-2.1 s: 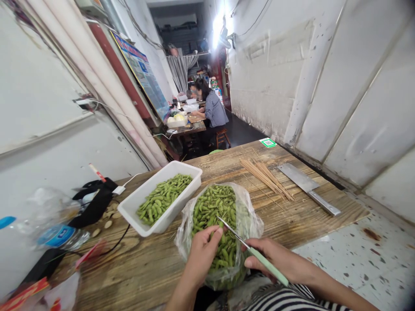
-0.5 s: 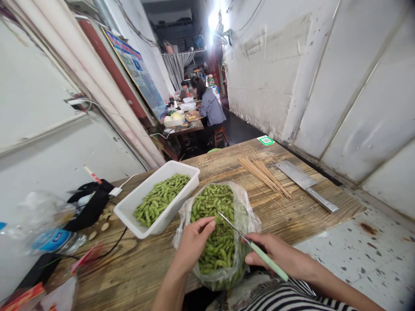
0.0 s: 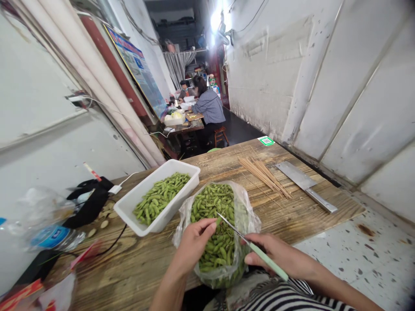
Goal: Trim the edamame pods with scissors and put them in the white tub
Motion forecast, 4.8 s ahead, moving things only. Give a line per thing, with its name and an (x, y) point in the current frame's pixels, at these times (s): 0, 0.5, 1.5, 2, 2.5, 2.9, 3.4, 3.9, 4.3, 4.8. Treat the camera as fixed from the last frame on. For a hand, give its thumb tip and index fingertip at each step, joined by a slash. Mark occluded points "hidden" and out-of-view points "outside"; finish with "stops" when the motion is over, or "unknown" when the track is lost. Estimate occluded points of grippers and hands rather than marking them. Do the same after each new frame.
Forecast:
green edamame pod: hidden hidden hidden hidden (207, 212) (210, 219) (208, 223) (211, 222) (214, 222) (213, 216)
left hand: (217, 224)/(221, 220) (220, 220)/(218, 217) (223, 225)/(223, 229) (204, 212)/(206, 209) (211, 212)/(211, 208) (218, 218)/(215, 216) (221, 219)/(217, 220) (222, 217)/(216, 220) (224, 219)/(218, 222) (215, 209)/(207, 220)
right hand: (244, 260)/(243, 254) (241, 254)/(247, 254) (243, 258)/(247, 256) (244, 249)/(246, 246) (244, 251)/(247, 248) (242, 255)/(242, 250) (241, 254)/(243, 254) (242, 252)/(242, 248) (241, 253)/(249, 253) (245, 252)/(243, 249)

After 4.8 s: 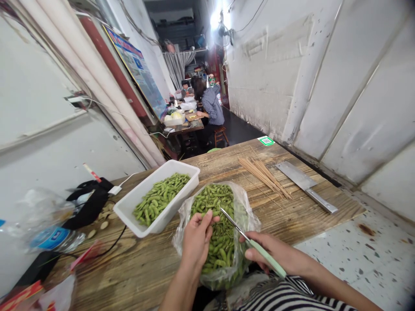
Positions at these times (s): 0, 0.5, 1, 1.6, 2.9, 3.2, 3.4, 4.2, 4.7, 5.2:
green edamame pod: (213, 217) (212, 218) (138, 201) hidden hidden hidden hidden hidden hidden hidden
left hand: (214, 210)/(206, 221) (219, 215)/(211, 226) (157, 191)/(153, 194) (196, 210)/(197, 207) (216, 220)/(216, 219) (218, 220)/(213, 220) (214, 220)/(212, 220) (226, 232)/(231, 236) (184, 202)/(184, 197) (200, 210)/(201, 210)

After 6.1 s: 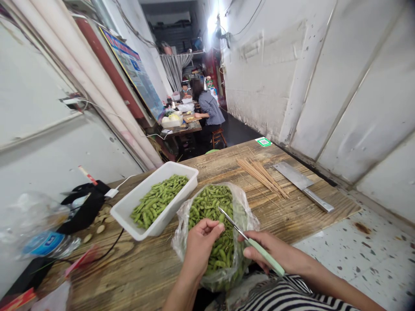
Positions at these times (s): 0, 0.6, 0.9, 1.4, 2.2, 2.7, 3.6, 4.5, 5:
green edamame pod: hidden hidden hidden hidden hidden (213, 218) (219, 228) (217, 223) (154, 206)
left hand: (224, 225)/(220, 228) (221, 220)/(217, 221) (220, 219)/(215, 223) (225, 222)/(219, 225) (199, 213)/(196, 210) (214, 221)/(214, 215) (224, 233)/(221, 231) (224, 222)/(220, 221) (171, 205)/(164, 200)
right hand: (243, 252)/(242, 250) (242, 254)/(243, 251) (242, 259)/(242, 254) (239, 257)/(240, 255) (243, 253)/(243, 248) (243, 252)/(243, 249) (240, 258)/(250, 258) (242, 258)/(241, 253) (240, 255)/(242, 249)

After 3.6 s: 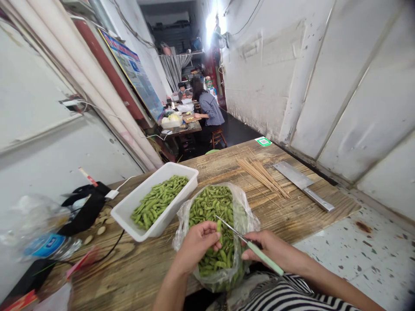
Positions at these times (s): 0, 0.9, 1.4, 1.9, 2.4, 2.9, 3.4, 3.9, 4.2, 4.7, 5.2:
green-handled scissors: (248, 243) (247, 243) (248, 240) (249, 240) (248, 241) (246, 241) (246, 243) (247, 242) (247, 243) (247, 244) (253, 231)
green edamame pod: (219, 228) (218, 224) (154, 207) hidden hidden hidden hidden hidden hidden hidden hidden
green edamame pod: hidden hidden hidden hidden (213, 213) (218, 226) (220, 227) (209, 220) (212, 221) (213, 224) hidden
left hand: (224, 233)/(221, 232) (224, 223)/(220, 222) (171, 206)/(164, 201) (203, 211)/(206, 210) (212, 215)/(208, 219) (222, 224)/(214, 233) (226, 226)/(219, 237) (217, 220)/(209, 223) (219, 221)/(208, 225) (218, 222)/(208, 229) (203, 207)/(204, 204)
right hand: (241, 258)/(250, 258) (243, 259)/(241, 253) (241, 255)/(242, 249) (244, 256)/(245, 250) (243, 253)/(239, 249) (238, 255)/(241, 251) (240, 259)/(244, 254) (242, 260)/(243, 253) (241, 259)/(243, 255) (239, 260)/(248, 258) (245, 240)/(244, 239)

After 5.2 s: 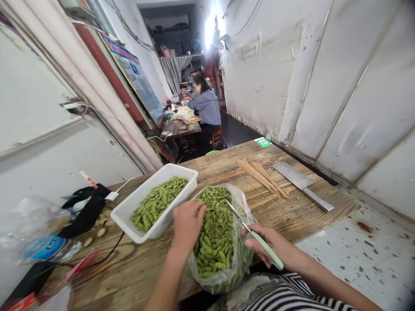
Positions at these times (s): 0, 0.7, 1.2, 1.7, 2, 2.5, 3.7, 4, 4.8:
green-handled scissors: (252, 232) (248, 239) (248, 238) (247, 240) (246, 240) (249, 236) (247, 237) stops
left hand: (202, 208)/(203, 205) (222, 220)/(221, 217) (219, 220)/(216, 220) (215, 218)/(209, 221) (217, 219)/(212, 223) (170, 208)/(164, 206) (224, 219)/(220, 222) (226, 222)/(221, 226) (219, 218)/(213, 225)
right hand: (244, 241)/(243, 240) (241, 255)/(243, 251) (241, 253)/(241, 248) (242, 255)/(241, 251) (241, 261)/(241, 252) (242, 249)/(243, 247) (240, 252)/(245, 252) (238, 256)/(246, 254) (240, 253)/(240, 252)

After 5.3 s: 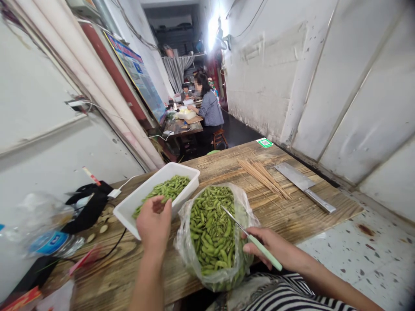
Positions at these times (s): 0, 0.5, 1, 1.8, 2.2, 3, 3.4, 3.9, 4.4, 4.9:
green edamame pod: hidden hidden (220, 220) (210, 215) (219, 222) hidden hidden hidden hidden hidden
left hand: (178, 200)/(169, 198) (229, 229)/(228, 228) (224, 222)/(222, 221) (214, 216)/(216, 215) (222, 222)/(224, 234) (195, 220)/(196, 219) (224, 257)/(224, 258) (211, 225)/(206, 232) (216, 228)/(211, 234) (218, 228)/(212, 224)
right hand: (242, 250)/(244, 246) (246, 244)/(246, 242) (245, 253)/(246, 249) (242, 256)/(244, 251) (242, 258)/(242, 251) (241, 248)/(243, 245) (242, 252)/(246, 248) (244, 256)/(242, 253) stops

